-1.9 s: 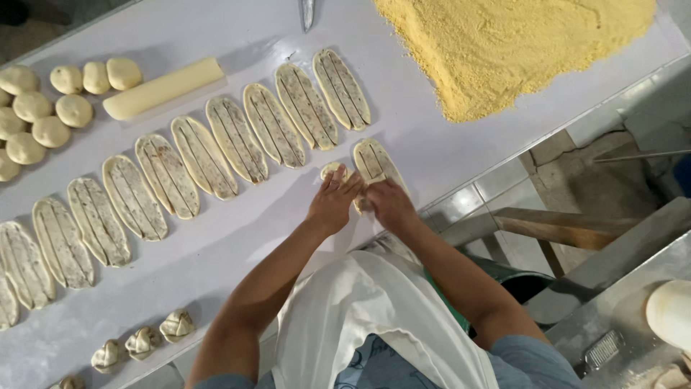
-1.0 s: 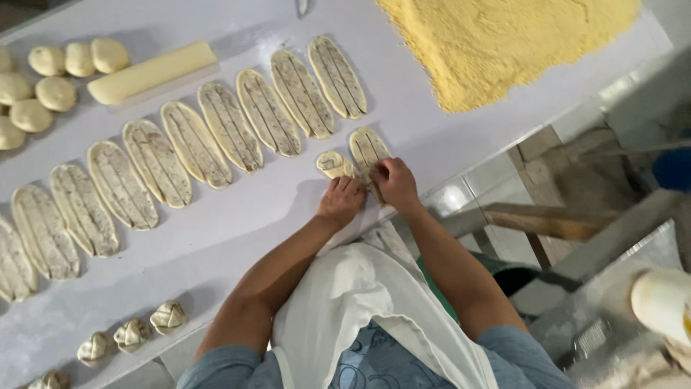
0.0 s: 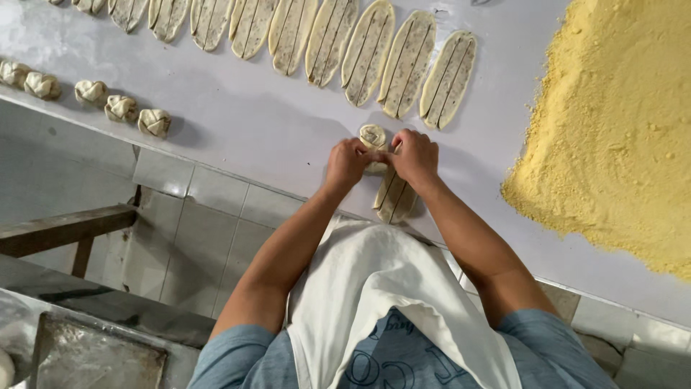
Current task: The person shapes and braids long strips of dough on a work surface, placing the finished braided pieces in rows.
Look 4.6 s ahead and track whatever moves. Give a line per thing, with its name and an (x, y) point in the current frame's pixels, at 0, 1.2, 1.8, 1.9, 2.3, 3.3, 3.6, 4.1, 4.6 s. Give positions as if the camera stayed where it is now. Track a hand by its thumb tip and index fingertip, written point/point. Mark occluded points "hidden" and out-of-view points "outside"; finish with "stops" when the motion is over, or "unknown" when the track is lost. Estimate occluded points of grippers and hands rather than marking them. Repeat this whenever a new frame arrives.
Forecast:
slit filled dough piece for braiding: (374, 148) (356, 173) (356, 189) (357, 187) (347, 163) (272, 185) (247, 184) (231, 171) (193, 147)
left hand: (378, 154)/(364, 152) (357, 167)/(352, 167) (356, 207)/(360, 193) (358, 204)/(360, 192) (357, 146)/(355, 145) (261, 182)/(286, 176) (240, 174)/(273, 167) (231, 164)/(258, 169) (230, 158)/(189, 143)
right hand: (377, 156)/(397, 146) (369, 168)/(379, 167) (331, 164)/(334, 136) (334, 156)/(339, 133) (364, 170)/(360, 153) (296, 209)/(289, 186) (266, 192)/(261, 185) (255, 167)/(268, 164) (369, 172)/(372, 170)

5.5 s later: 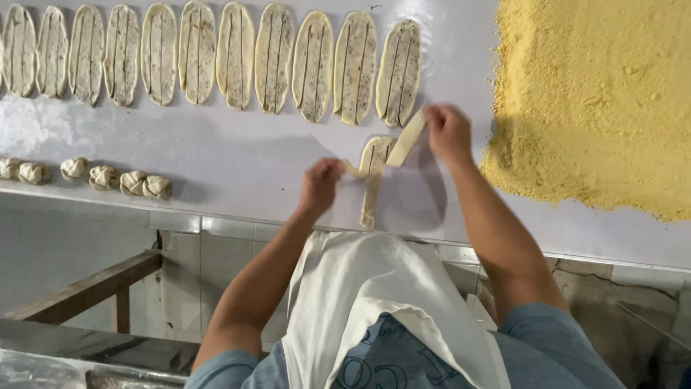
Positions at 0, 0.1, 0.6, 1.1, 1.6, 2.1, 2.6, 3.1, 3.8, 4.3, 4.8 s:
slit filled dough piece for braiding: (376, 164) (376, 156) (386, 154) (402, 163) (418, 188) (427, 200) (435, 195) (446, 203) (469, 200) (484, 203) (478, 189)
left hand: (339, 164)/(342, 163) (324, 148)/(326, 150) (369, 158)/(377, 150) (369, 236)/(378, 225) (351, 191)/(359, 192) (408, 191)/(416, 179) (405, 204)/(417, 181) (424, 194)/(446, 177) (439, 216)/(453, 187) (437, 197)/(463, 186) (444, 214)/(461, 200)
right hand: (425, 110)/(429, 114) (441, 90)/(448, 89) (390, 155)/(395, 154) (440, 102)/(457, 93) (396, 221)/(400, 208) (436, 197)/(444, 184) (477, 168)/(481, 164) (426, 227)/(432, 224) (490, 192)/(503, 190) (461, 226)/(460, 218) (476, 204)/(481, 200)

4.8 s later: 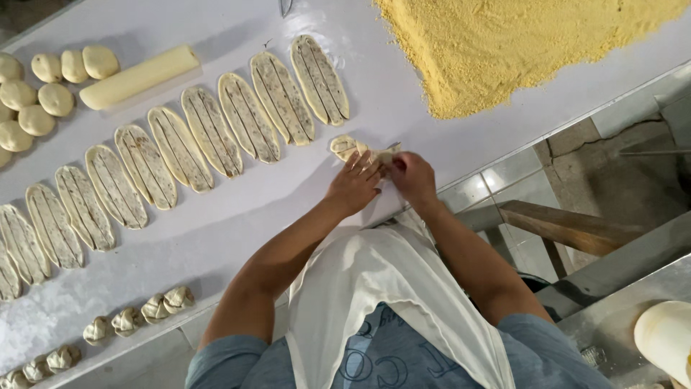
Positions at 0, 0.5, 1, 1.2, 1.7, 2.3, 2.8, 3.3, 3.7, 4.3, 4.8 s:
slit filled dough piece for braiding: (365, 156) (355, 157) (308, 175) (283, 187) (279, 198) (285, 192) (310, 224) (302, 227) (296, 209) (288, 228) (200, 298)
left hand: (373, 189)/(381, 170) (372, 183)/(372, 177) (334, 198)/(329, 191) (311, 210)/(302, 201) (286, 205)/(275, 209) (279, 195)/(270, 199) (301, 221)/(290, 224) (316, 243)/(308, 237) (285, 203)/(282, 205) (310, 236)/(270, 240) (214, 291)/(183, 305)
right hand: (392, 166)/(396, 161) (382, 183)/(381, 176) (343, 198)/(339, 182) (312, 201)/(305, 195) (298, 201)/(296, 190) (281, 189)/(286, 175) (314, 215)/(320, 208) (264, 227)/(263, 217) (274, 200)/(279, 197) (289, 235)/(293, 215) (303, 248)/(295, 231)

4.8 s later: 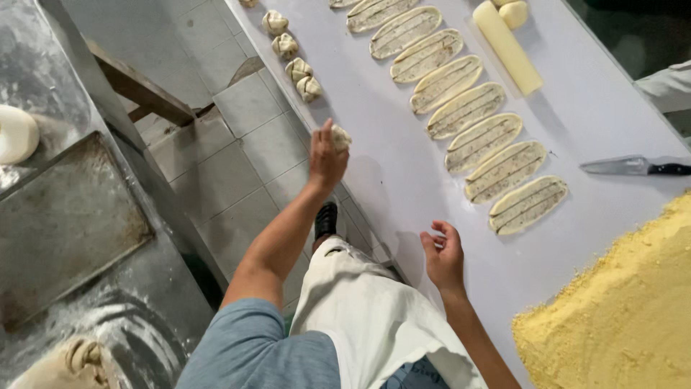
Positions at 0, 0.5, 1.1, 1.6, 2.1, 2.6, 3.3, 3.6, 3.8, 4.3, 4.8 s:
slit filled dough piece for braiding: (339, 138) (330, 117) stops
slit filled dough piece for braiding: (528, 205) (528, 205) (549, 197) (584, 193) (476, 250) (512, 248) (511, 264) (509, 265) (513, 273) (521, 268) (504, 262)
left hand: (348, 150)/(333, 124) (397, 187)/(393, 186) (495, 216)/(507, 213) (547, 201)/(558, 204) (447, 252)/(467, 270) (500, 219)/(505, 209) (496, 250)/(509, 252) (471, 269)/(487, 267) (453, 309)/(470, 306) (475, 223)/(476, 234) (466, 222)/(458, 226)
right hand: (424, 239)/(435, 226) (470, 258)/(478, 255) (524, 224)/(527, 220) (559, 219)/(566, 214) (462, 279)/(466, 269) (564, 266)/(566, 275) (528, 272)/(531, 273) (568, 270)/(576, 280) (575, 267)/(582, 271) (486, 294)/(499, 282) (463, 265)/(505, 257)

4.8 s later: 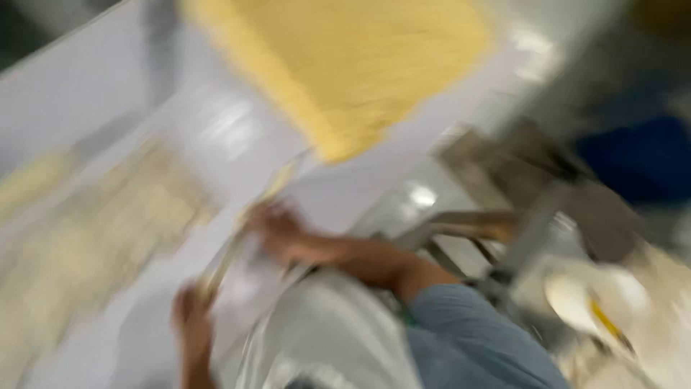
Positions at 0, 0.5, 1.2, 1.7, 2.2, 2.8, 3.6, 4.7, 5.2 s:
slit filled dough piece for braiding: (246, 225) (252, 230) (234, 249) (239, 254) (249, 254) (260, 238) (248, 237) (231, 259) (206, 256)
left hand: (202, 283)/(212, 284) (220, 265)/(221, 248) (225, 277)/(209, 258) (226, 271)/(221, 247) (227, 257)/(228, 233) (280, 262)/(261, 233) (245, 247)/(250, 227) (273, 270)/(260, 263) (240, 262)/(234, 257)
right hand: (252, 273)/(237, 232) (279, 229)/(281, 221) (268, 214)/(272, 191) (259, 247)/(255, 235) (275, 303)/(265, 289) (279, 209)/(284, 196) (270, 266)/(265, 259) (277, 263)/(268, 266) (237, 249)/(232, 248)

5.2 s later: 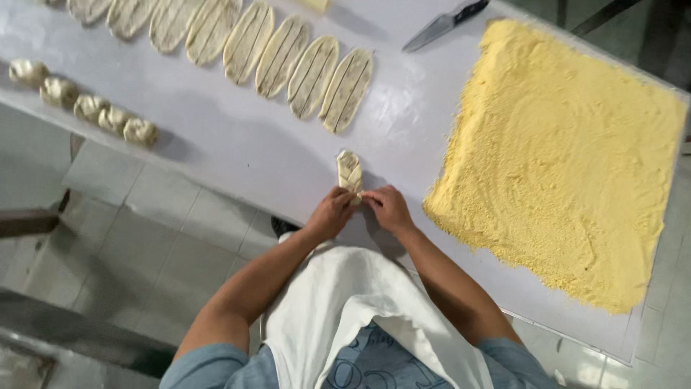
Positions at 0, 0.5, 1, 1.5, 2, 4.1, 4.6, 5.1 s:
slit filled dough piece for braiding: (350, 175) (347, 174) (353, 172) (350, 194) (337, 208) (240, 197) (210, 194) (210, 194)
left hand: (354, 206)/(355, 198) (354, 184)/(341, 175) (355, 173)/(345, 171) (353, 187)/(350, 183) (340, 225)/(341, 218) (273, 205)/(255, 192) (337, 198)/(340, 194) (362, 170)/(364, 168)
right hand: (365, 199)/(362, 194) (362, 182)/(367, 178) (365, 173)/(371, 171) (363, 191)/(364, 196) (324, 172)/(330, 159) (368, 217)/(377, 216) (376, 214)/(386, 211) (374, 175)/(376, 170)

